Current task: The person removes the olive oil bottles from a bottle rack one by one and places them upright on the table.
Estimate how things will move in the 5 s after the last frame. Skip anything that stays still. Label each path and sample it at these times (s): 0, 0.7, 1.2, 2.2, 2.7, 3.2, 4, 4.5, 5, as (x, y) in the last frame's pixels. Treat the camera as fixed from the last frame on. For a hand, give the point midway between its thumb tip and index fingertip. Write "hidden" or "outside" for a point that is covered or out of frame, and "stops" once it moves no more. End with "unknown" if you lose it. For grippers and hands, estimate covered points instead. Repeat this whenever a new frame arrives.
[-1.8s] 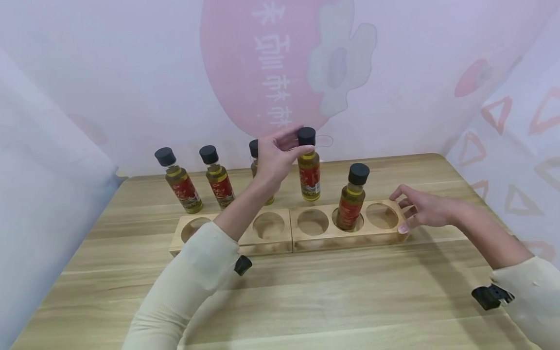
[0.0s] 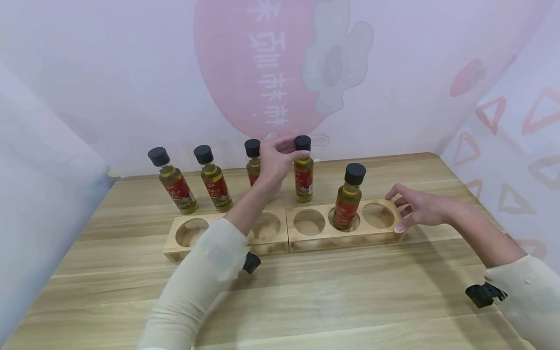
left hand: (295, 143) (299, 143) (297, 146) (311, 169) (334, 176) (344, 174) stops

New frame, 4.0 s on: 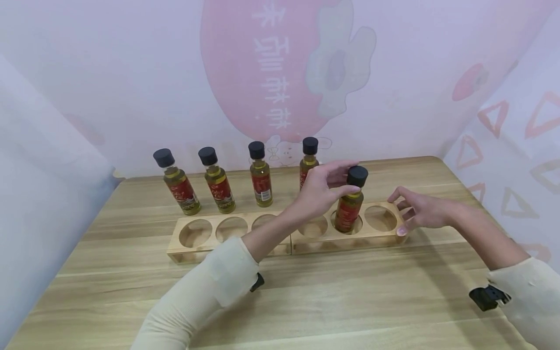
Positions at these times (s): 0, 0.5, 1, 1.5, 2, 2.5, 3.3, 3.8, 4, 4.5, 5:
olive oil bottle with red label: (351, 200) (351, 201) (352, 201) (352, 201) (352, 197) (350, 194) (349, 182) (347, 175) (346, 173) stops
left hand: (348, 176) (349, 176) (349, 177) (350, 174) (347, 165) (344, 159) (340, 148) (336, 144) (336, 142) (337, 144) (334, 148)

